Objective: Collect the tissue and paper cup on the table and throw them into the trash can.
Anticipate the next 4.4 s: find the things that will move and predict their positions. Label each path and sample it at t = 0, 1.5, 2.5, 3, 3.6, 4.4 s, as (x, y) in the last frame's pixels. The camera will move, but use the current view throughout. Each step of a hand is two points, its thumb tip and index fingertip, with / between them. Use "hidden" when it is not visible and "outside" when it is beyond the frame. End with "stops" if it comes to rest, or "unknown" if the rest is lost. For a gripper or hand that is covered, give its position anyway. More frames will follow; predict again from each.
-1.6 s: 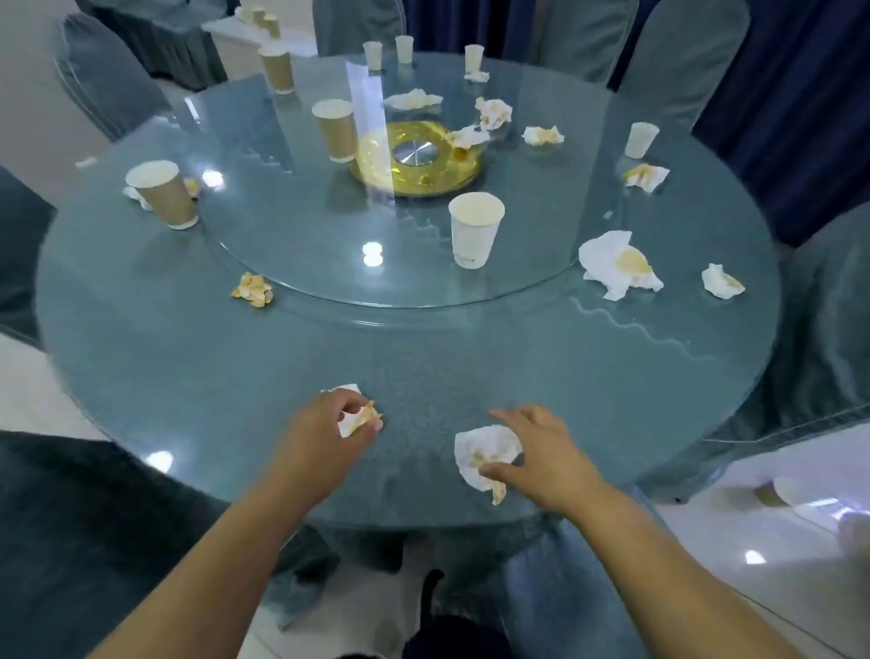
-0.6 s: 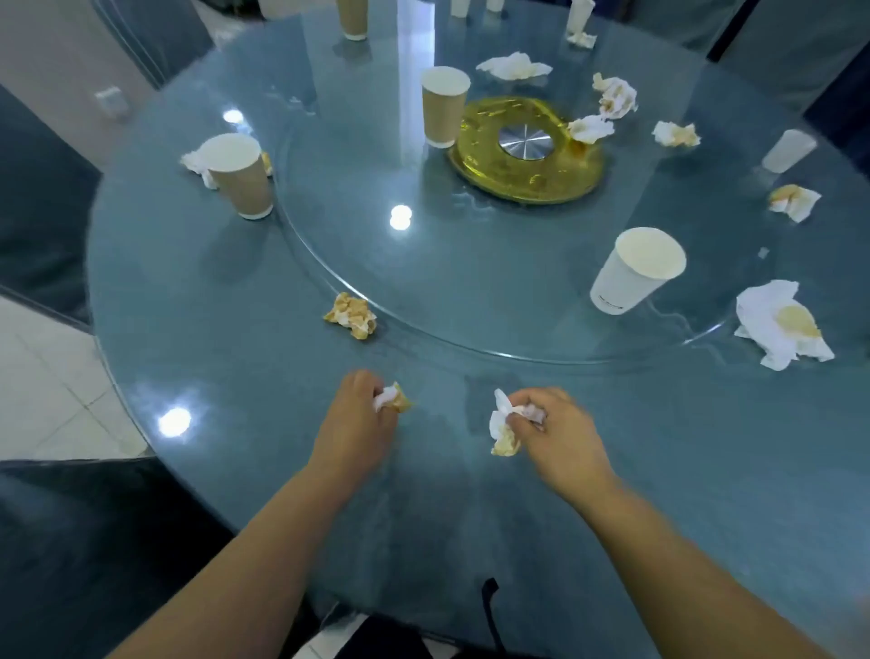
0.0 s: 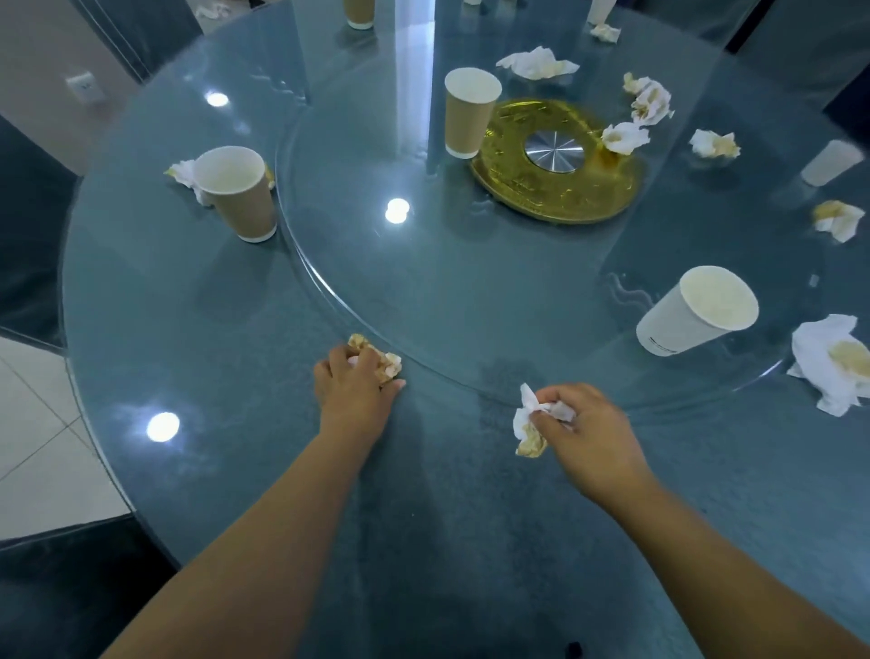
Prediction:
stained white tissue wad: (534, 420) hidden hidden (844, 483) (808, 399) (651, 222)
crumpled brown-stained tissue: (364, 351) (844, 379) (863, 388) (787, 438) (655, 402) (495, 236)
large white paper cup: (697, 310) (697, 310) (697, 310) (697, 310) (697, 310) (623, 203)
left hand: (399, 378)/(375, 361) (850, 390)/(840, 381) (852, 395)/outside (777, 449)/(800, 435) (653, 412)/(676, 423) (502, 242)/(507, 227)
right hand: (535, 411)/(529, 415) (821, 380)/(835, 345) outside (834, 486)/(835, 471) (773, 381)/(788, 343) (640, 201)/(646, 209)

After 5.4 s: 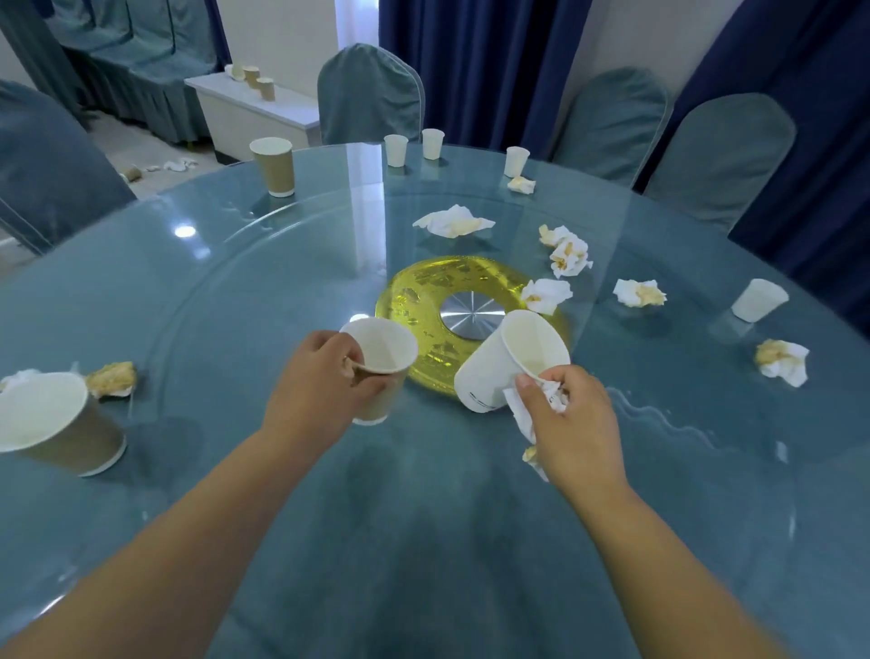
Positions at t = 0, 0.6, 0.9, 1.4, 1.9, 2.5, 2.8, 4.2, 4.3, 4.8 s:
stained white tissue wad: (536, 409) outside outside outside outside outside (275, 597) outside outside outside
large white paper cup: (510, 361) (582, 642) outside outside outside outside outside outside outside outside
brown paper cup: (378, 367) outside outside outside outside outside outside outside outside outside
brown paper cup: (57, 424) (57, 424) (57, 424) (57, 424) (57, 424) (57, 424) (53, 414) outside outside outside
left hand: (384, 375)/(360, 362) outside outside outside outside (30, 527)/(13, 495) (37, 464)/(2, 417) outside outside unknown
right hand: (527, 372)/(537, 378) outside outside outside outside (214, 639)/(229, 613) (240, 571)/(249, 560) outside outside outside

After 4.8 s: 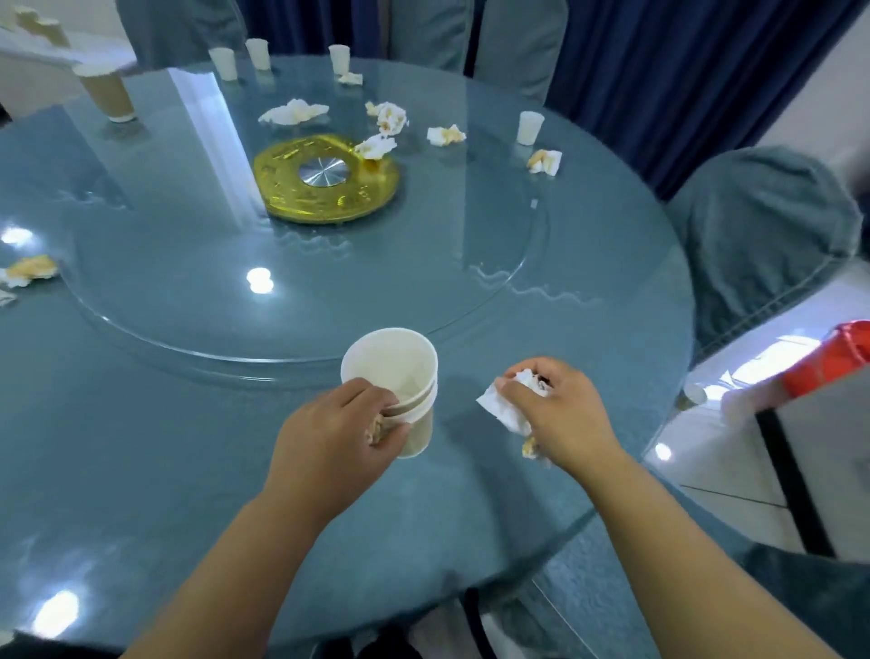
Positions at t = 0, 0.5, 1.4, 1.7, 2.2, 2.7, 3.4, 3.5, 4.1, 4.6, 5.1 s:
stained white tissue wad: (514, 404) outside outside outside outside outside outside outside outside outside outside
crumpled brown-stained tissue: (375, 431) (792, 649) outside outside outside outside outside outside outside outside outside
large white paper cup: (412, 406) (781, 589) outside outside outside outside outside outside outside outside outside
brown paper cup: (415, 433) (716, 585) outside outside outside outside outside outside outside outside outside
brown paper cup: (390, 371) (795, 559) outside outside outside outside outside outside outside outside outside
left hand: (399, 423)/(386, 412) outside/(795, 616) outside outside outside outside outside outside outside outside outside
right hand: (501, 378)/(505, 385) outside outside outside outside outside outside outside outside outside outside

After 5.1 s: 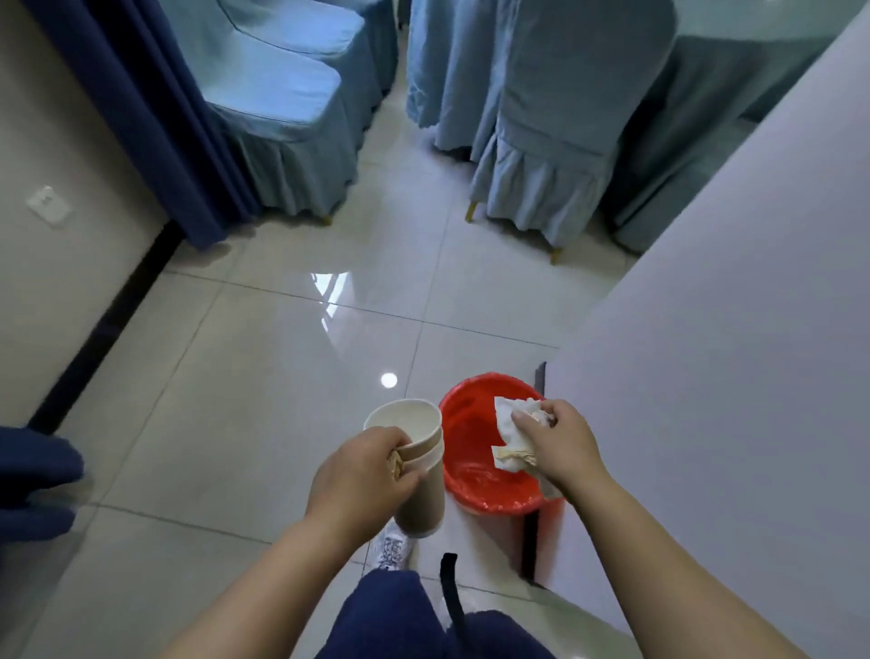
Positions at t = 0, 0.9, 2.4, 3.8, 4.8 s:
stained white tissue wad: (518, 431) (542, 446) hidden hidden hidden
brown paper cup: (420, 500) (521, 414) (526, 456) hidden hidden
brown paper cup: (406, 428) (524, 398) (538, 466) hidden hidden
left hand: (422, 463)/(415, 451) (526, 429)/(524, 399) (551, 525)/(564, 525) unknown
right hand: (516, 409)/(528, 404) (544, 431)/(563, 431) (577, 576)/(580, 577) unknown

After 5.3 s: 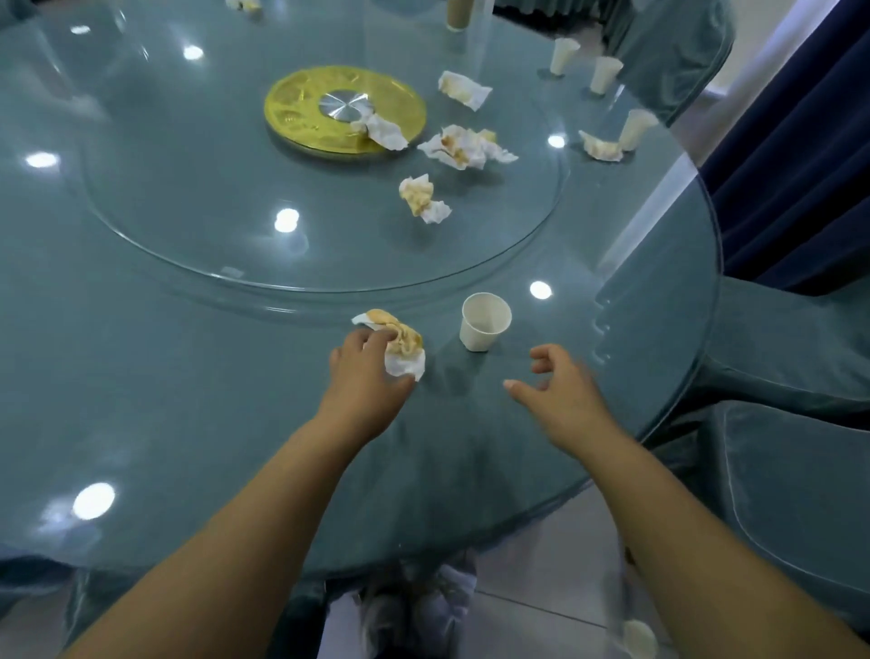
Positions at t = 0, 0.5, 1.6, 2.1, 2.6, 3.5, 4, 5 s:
orange-stained white tissue: (394, 341) (404, 362) (558, 252) (572, 182) (590, 150) (579, 106) (575, 100) (568, 121)
small white paper cup: (484, 321) (479, 318) (678, 218) (686, 148) (667, 91) (652, 32) (609, 55) (584, 31)
small white paper cup: (636, 129) (636, 129) (636, 129) (636, 129) (636, 129) hidden hidden (583, 49)
small white paper cup: (605, 75) (605, 75) (605, 75) (605, 75) (605, 75) (605, 75) (605, 75) (582, 59)
small white paper cup: (563, 56) (563, 56) (563, 56) (563, 56) (563, 56) (563, 56) (563, 56) (574, 77)
left hand: (408, 372)/(393, 333) (416, 363)/(406, 346) (616, 220)/(608, 235) (608, 161)/(619, 151) (626, 122)/(632, 113) (612, 74)/(611, 70) (600, 69)/(599, 64) (591, 93)/(592, 87)
right hand: (503, 379)/(527, 352) (467, 325)/(487, 277) (683, 216)/(679, 191) (688, 137)/(694, 127) (664, 92)/(668, 74) (647, 30)/(648, 17) (611, 52)/(601, 42) (587, 30)/(575, 20)

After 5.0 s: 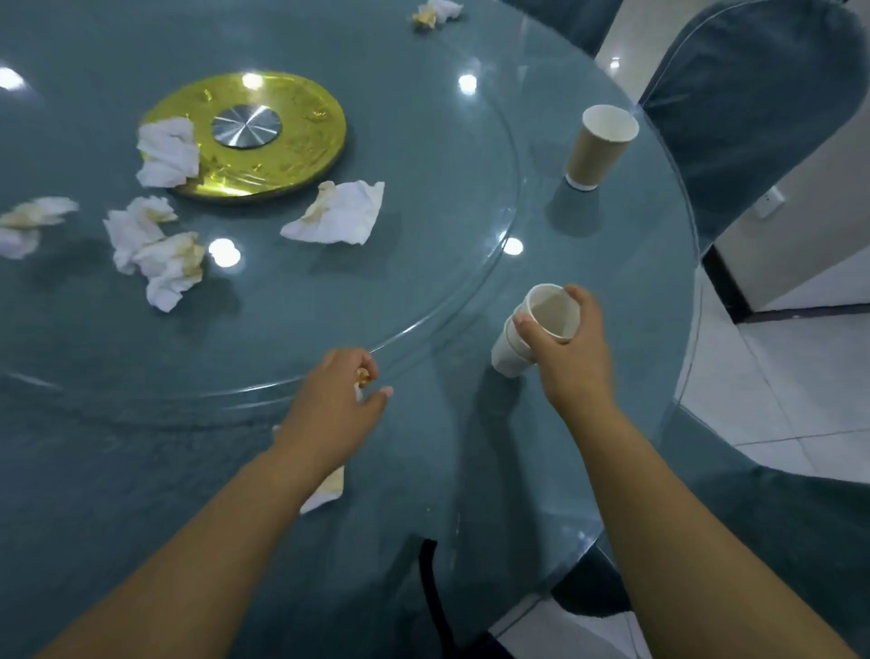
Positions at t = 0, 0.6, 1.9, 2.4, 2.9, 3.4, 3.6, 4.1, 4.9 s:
small white paper cup: (549, 314) (415, 341) (193, 176) (135, 161) (182, 147) (256, 127) (273, 127) (411, 153) (446, 232)
small white paper cup: (525, 336) (395, 365) (182, 207) (127, 192) (172, 176) (242, 157) (254, 154) (385, 178) (419, 256)
small white paper cup: (515, 348) (391, 379) (187, 224) (134, 207) (176, 191) (243, 173) (254, 171) (382, 193) (414, 271)
small white paper cup: (507, 361) (394, 390) (213, 246) (163, 230) (200, 216) (263, 199) (271, 197) (391, 219) (418, 292)
folded stained tissue: (324, 488) (327, 447) hidden hidden hidden hidden hidden hidden hidden
clump of stained tissues: (155, 250) (155, 250) (167, 256) (76, 241) (105, 190) (217, 217) (224, 228) (348, 269) (345, 329)
crumpled yellow-stained tissue: (33, 224) (33, 224) (33, 224) outside hidden hidden hidden hidden hidden
crumpled white tissue: (167, 151) (167, 151) (167, 151) (167, 151) (167, 151) (182, 155) (204, 170) hidden hidden
flat stained white tissue: (336, 213) (336, 213) (336, 213) (336, 213) (336, 213) (336, 213) (336, 213) (349, 200) (343, 263)
left hand: (386, 387)/(374, 377) (315, 477)/(325, 453) (156, 263)/(145, 241) (71, 239)/(51, 229) (99, 188)/(69, 138) (203, 181)/(187, 155) (208, 187)/(198, 166) (357, 229)/(347, 170) (345, 275)/(343, 252)
right hand: (522, 311)/(562, 284) (383, 351)/(419, 306) (160, 189)/(197, 141) (112, 176)/(134, 126) (154, 156)/(184, 114) (230, 140)/(258, 102) (237, 131)/(283, 100) (384, 156)/(424, 125) (412, 230)/(463, 203)

